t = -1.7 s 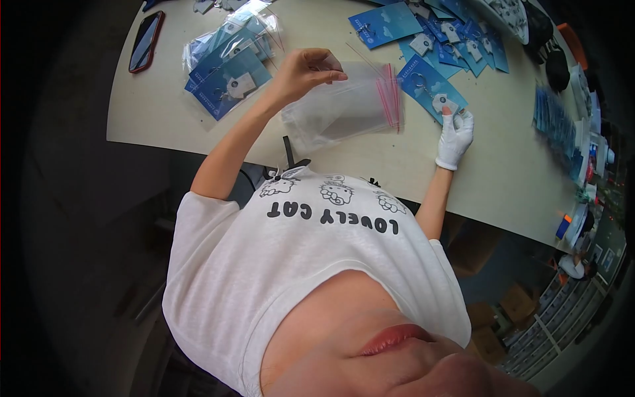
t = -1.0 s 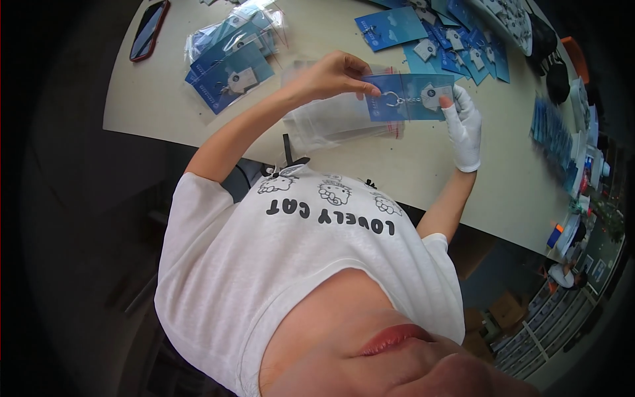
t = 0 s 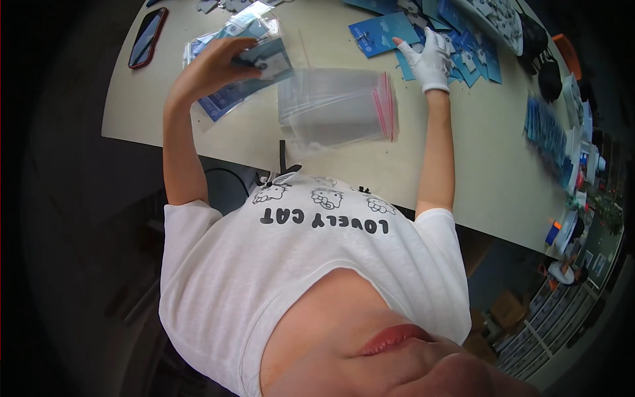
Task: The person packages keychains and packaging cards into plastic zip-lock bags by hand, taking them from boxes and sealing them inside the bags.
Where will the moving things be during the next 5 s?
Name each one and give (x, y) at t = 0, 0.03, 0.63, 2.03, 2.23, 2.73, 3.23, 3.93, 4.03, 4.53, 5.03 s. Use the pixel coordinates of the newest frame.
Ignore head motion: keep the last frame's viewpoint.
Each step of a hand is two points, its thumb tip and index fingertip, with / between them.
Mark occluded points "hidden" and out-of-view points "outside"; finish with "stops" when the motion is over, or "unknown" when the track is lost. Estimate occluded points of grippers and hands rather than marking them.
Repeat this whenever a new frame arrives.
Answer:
blue card with T-shirt keychain: (260, 64) (247, 52) (220, 64) stops
blue card with T-shirt keychain: (383, 34) (383, 34) (425, 36) (433, 82) (433, 79) (421, 67) (416, 86) (360, 106) (348, 109) (316, 106) (195, 44)
clear plastic bag with red strip: (260, 64) (247, 52) (224, 61) stops
clear plastic bag with red strip: (335, 106) (335, 106) (335, 106) (340, 116) (340, 113) (336, 106) (337, 103) (350, 108) (342, 110) (319, 106) (197, 43)
left hand: (261, 76)/(260, 46) (253, 68)/(251, 40) (347, 15)/(351, 9) (351, 111)/(346, 111) (347, 104)/(345, 96) (353, 96)/(345, 94) (362, 99)/(351, 96) (348, 116)/(348, 99) (352, 118)/(352, 101) (335, 106)/(342, 74) (313, 28)/(319, 3)
right hand: (404, 36)/(420, 30) (401, 35)/(421, 28) (440, 51)/(445, 41) (451, 106)/(450, 101) (453, 102)/(451, 96) (449, 86)/(449, 78) (451, 96)/(451, 84) (398, 102)/(405, 92) (390, 107)/(392, 102) (375, 114)/(367, 95) (395, 19)/(401, 5)

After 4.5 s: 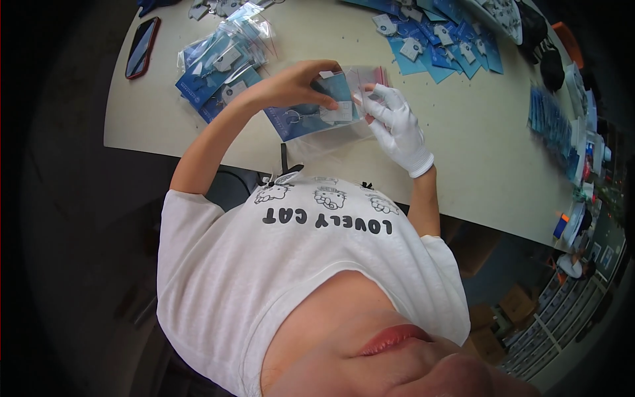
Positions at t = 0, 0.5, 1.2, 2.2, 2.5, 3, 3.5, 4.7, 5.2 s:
blue card with T-shirt keychain: (312, 107) (187, 49) stops
blue card with T-shirt keychain: (369, 3) outside (352, 27) (426, 78) (432, 65) (418, 86) (416, 101) (234, 79) (225, 91)
clear plastic bag with red strip: (315, 107) (188, 48) stops
clear plastic bag with red strip: hidden (337, 107) (337, 107) (337, 111) (339, 112) (338, 114) (330, 110) (237, 75) (229, 87)
left hand: (332, 106)/(339, 72) (306, 26)/(311, 1) (364, 7)/(376, 9) (342, 105)/(333, 93) (344, 104)/(340, 104) (349, 106)/(347, 108) (357, 109)/(354, 109) (227, 73)/(220, 49) (339, 118)/(336, 91)
right hand: (373, 112)/(364, 93) (391, 14)/outside (395, 50)/(404, 18) (450, 101)/(451, 92) (462, 81)/(466, 73) (455, 83)/(457, 73) (453, 94)/(454, 79) (476, 59)/(492, 61) (456, 56)/(477, 69)

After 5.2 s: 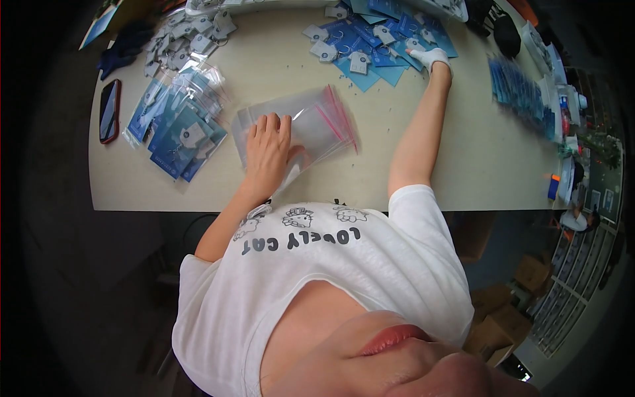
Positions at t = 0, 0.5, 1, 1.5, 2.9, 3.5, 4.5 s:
blue card with T-shirt keychain: (414, 48) (414, 57) (412, 53) (414, 47) (342, 112) (300, 147) (209, 169)
clear plastic bag with red strip: (296, 131) (294, 135) (296, 139) (294, 139) (296, 132) (302, 145) (210, 165)
left hand: (298, 147)/(288, 122) (295, 141)/(291, 133) (295, 135)/(289, 136) (302, 138)/(297, 130) (316, 130)/(306, 128) (316, 142)/(311, 123) (303, 148)/(296, 123)
right hand: (404, 51)/(429, 58) (428, 63)/(425, 59) (421, 59)/(424, 62) (424, 67)/(428, 59) (378, 97)/(374, 83) (330, 132)/(328, 120) (395, 45)/(408, 42)

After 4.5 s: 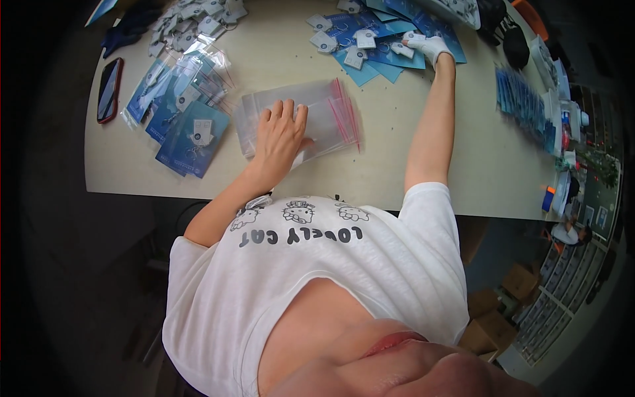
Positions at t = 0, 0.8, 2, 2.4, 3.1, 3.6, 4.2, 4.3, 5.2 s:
blue card with T-shirt keychain: (395, 53) (401, 82) (370, 80) (375, 79) (352, 116) (322, 105) (292, 126) (293, 125) (169, 117)
blue card with T-shirt keychain: hidden (430, 95) (415, 102) (415, 102) (415, 102) (415, 102) (415, 102) (415, 102) (419, 94)
clear plastic bag with red strip: (298, 123) (298, 128) (286, 117) (291, 119) (289, 126) (291, 120) (287, 128) (289, 128) (172, 112)
left hand: (304, 140)/(299, 115) (298, 129)/(300, 112) (299, 103)/(296, 99) (303, 103)/(299, 100) (315, 111)/(310, 106) (314, 103)/(307, 95) (321, 115)/(313, 102) (322, 116)/(313, 102) (307, 138)/(297, 113)
right hand: (404, 45)/(417, 43) (437, 90)/(454, 86) (399, 69)/(390, 54) (404, 67)/(393, 54) (376, 99)/(356, 70) (352, 100)/(363, 90) (338, 115)/(341, 110) (338, 117)/(340, 111) (425, 108)/(437, 103)

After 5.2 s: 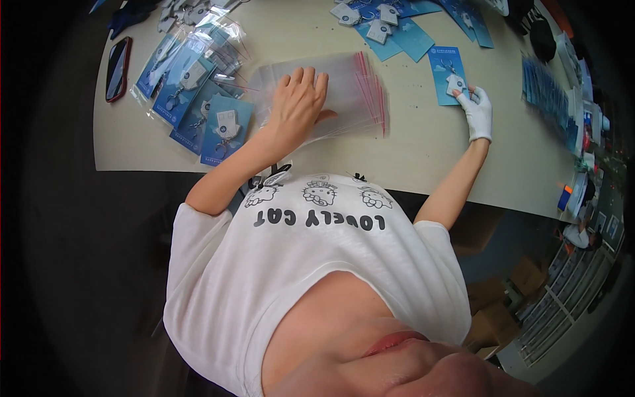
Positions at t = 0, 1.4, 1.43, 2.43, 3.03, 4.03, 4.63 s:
blue card with T-shirt keychain: (449, 75) (419, 52) (417, 51) (374, 79) (321, 99) (208, 80) (208, 80)
blue card with T-shirt keychain: hidden hidden hidden (385, 44) (385, 44) (452, 63) (438, 81)
clear plastic bag with red strip: (319, 97) (320, 89) (322, 89) (327, 92) (324, 98) (211, 75) (211, 75)
left hand: (331, 110)/(321, 84) (324, 76)/(321, 74) (326, 76)/(322, 74) (344, 84)/(334, 73) (331, 98)/(326, 82) (329, 106)/(325, 82) (330, 84)/(324, 81)
right hand: (454, 90)/(466, 87) (446, 78)/(447, 62) (445, 77)/(446, 61) (407, 82)/(405, 66) (384, 89)/(366, 85) (464, 76)/(459, 71) (446, 100)/(450, 84)

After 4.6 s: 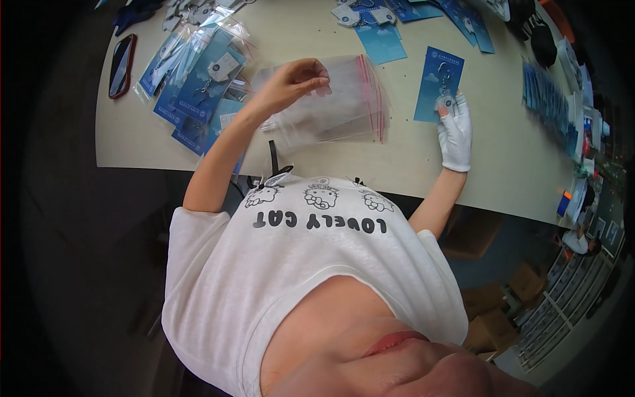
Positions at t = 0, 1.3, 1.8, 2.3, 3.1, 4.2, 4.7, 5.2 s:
blue card with T-shirt keychain: (439, 85) (410, 76) (418, 72) (422, 83) (361, 98) hidden hidden hidden
blue card with T-shirt keychain: hidden hidden hidden hidden (407, 1) (392, 45) (449, 41) (430, 69)
clear plastic bag with red strip: (319, 99) (319, 101) (328, 97) (335, 100) (333, 105) hidden hidden hidden
left hand: (330, 87)/(325, 84) (346, 82)/(340, 83) (348, 90)/(343, 92) (351, 91)/(345, 94) (348, 94)/(342, 87) (216, 46)/(208, 25) (326, 102)/(326, 74) (320, 84)/(314, 81)
right hand: (446, 104)/(450, 89) (444, 85)/(443, 74) (457, 76)/(453, 65) (461, 78)/(455, 67) (395, 88)/(395, 61) (390, 50)/(417, 44) (461, 66)/(457, 55) (439, 89)/(453, 79)

